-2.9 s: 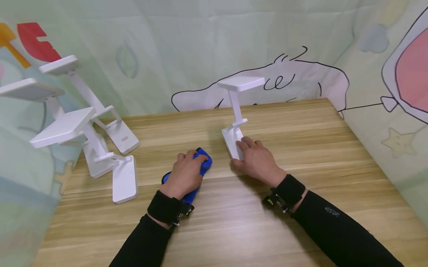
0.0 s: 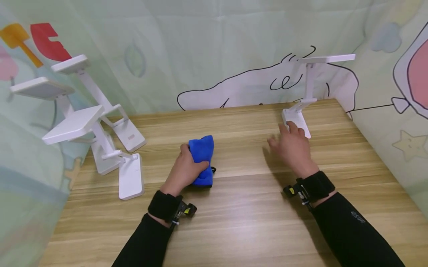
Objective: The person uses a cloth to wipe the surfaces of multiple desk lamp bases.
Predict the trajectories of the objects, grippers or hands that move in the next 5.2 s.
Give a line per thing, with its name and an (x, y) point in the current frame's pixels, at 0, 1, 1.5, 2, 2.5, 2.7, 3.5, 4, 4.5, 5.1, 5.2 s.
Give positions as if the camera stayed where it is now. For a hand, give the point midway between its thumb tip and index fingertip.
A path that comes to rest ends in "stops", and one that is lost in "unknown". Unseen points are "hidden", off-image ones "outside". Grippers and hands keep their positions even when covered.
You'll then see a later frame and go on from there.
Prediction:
white folding desk lamp: (108, 150) (108, 150) (108, 150) (108, 150) (108, 150) (108, 150) (109, 148) (123, 142) (144, 135) (172, 129) (177, 129)
blue cleaning cloth: (202, 159) (224, 150) (231, 155) (251, 152) (255, 153) (253, 156) (254, 156) (254, 156) (255, 156) (254, 159) (254, 160)
left hand: (203, 152) (227, 142) (231, 151) (198, 153) (167, 155) (158, 159) (145, 164) (155, 161) (173, 156) (195, 158) (199, 160)
right hand: (280, 132) (237, 135) (238, 143) (256, 140) (260, 141) (259, 144) (258, 143) (260, 143) (261, 143) (251, 150) (251, 151)

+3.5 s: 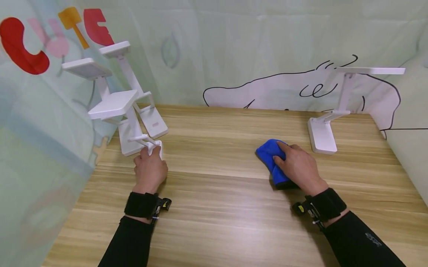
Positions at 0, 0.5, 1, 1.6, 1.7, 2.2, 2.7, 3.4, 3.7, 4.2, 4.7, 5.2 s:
white folding desk lamp: (137, 133) (150, 130) (171, 126) (198, 123) (202, 123) (222, 122) (243, 128) (257, 132) stops
blue cleaning cloth: (275, 161) (275, 161) (276, 161) (274, 164) (274, 165) (273, 166) (276, 165) (257, 161) (263, 163) (260, 161) (268, 163) (265, 162)
left hand: (166, 153) (176, 152) (193, 150) (215, 155) (218, 157) (232, 161) (243, 166) (255, 173) stops
right hand: (281, 149) (282, 148) (284, 149) (273, 154) (272, 156) (275, 157) (281, 154) (255, 150) (261, 149) (257, 150) (266, 151) (262, 152)

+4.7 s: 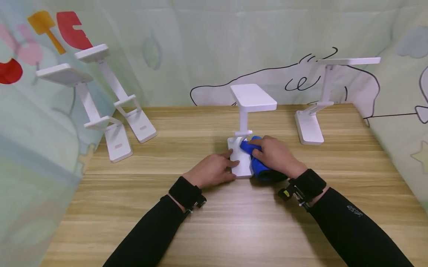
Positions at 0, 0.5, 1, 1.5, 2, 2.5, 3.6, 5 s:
white folding desk lamp: (243, 130) (244, 130) (244, 130) (244, 130) (243, 130) (243, 129) (242, 128) (237, 122)
blue cleaning cloth: (258, 159) (255, 158) (253, 143) (255, 149) (265, 170) (254, 160) (267, 170) (258, 169)
left hand: (242, 169) (243, 169) (242, 169) (242, 169) (242, 169) (241, 168) (240, 163) (237, 156)
right hand: (255, 147) (251, 148) (250, 130) (256, 140) (262, 162) (249, 154) (259, 165) (256, 157)

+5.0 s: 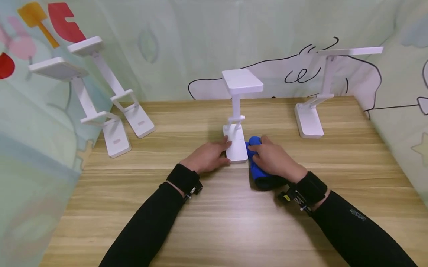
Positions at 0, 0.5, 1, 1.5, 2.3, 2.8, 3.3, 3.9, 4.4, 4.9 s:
blue cleaning cloth: (257, 163) (243, 181) (269, 164) (250, 152) (253, 162) (258, 184) (232, 161) (217, 156) (208, 132) (223, 127)
left hand: (236, 150) (235, 149) (235, 151) (236, 151) (236, 151) (236, 151) (230, 138) (221, 138) (212, 123) (235, 121)
right hand: (255, 152) (240, 173) (265, 155) (248, 144) (249, 157) (251, 175) (236, 146) (235, 153) (241, 151) (240, 152)

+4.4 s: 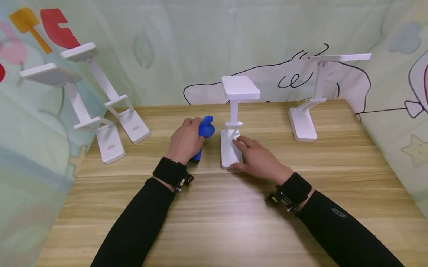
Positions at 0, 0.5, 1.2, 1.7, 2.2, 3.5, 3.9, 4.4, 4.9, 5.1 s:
blue cleaning cloth: (203, 136) (219, 131) (213, 141) (216, 143) (211, 159) (214, 139) (215, 156) (221, 178) (222, 164) (223, 163)
left hand: (207, 127) (230, 125) (219, 135) (219, 135) (220, 151) (217, 130) (224, 145) (229, 174) (233, 159) (238, 160)

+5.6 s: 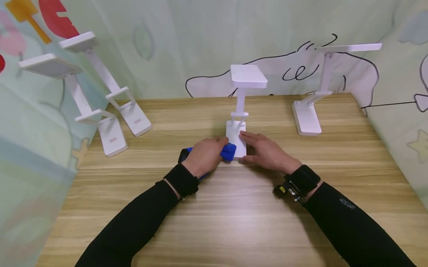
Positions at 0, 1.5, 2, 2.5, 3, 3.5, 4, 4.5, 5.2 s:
white folding desk lamp: (239, 112) (240, 113) (241, 113) (242, 113) (249, 106) (261, 98) (274, 93) (281, 90) (280, 89)
blue cleaning cloth: (220, 154) (217, 144) (197, 164) (200, 167) stops
left hand: (228, 149) (224, 139) (212, 150) (213, 154) (213, 155) (213, 155) (212, 154) (213, 155) (208, 159)
right hand: (245, 147) (245, 148) (244, 152) (245, 152) (252, 145) (262, 135) (275, 130) (282, 127) (281, 126)

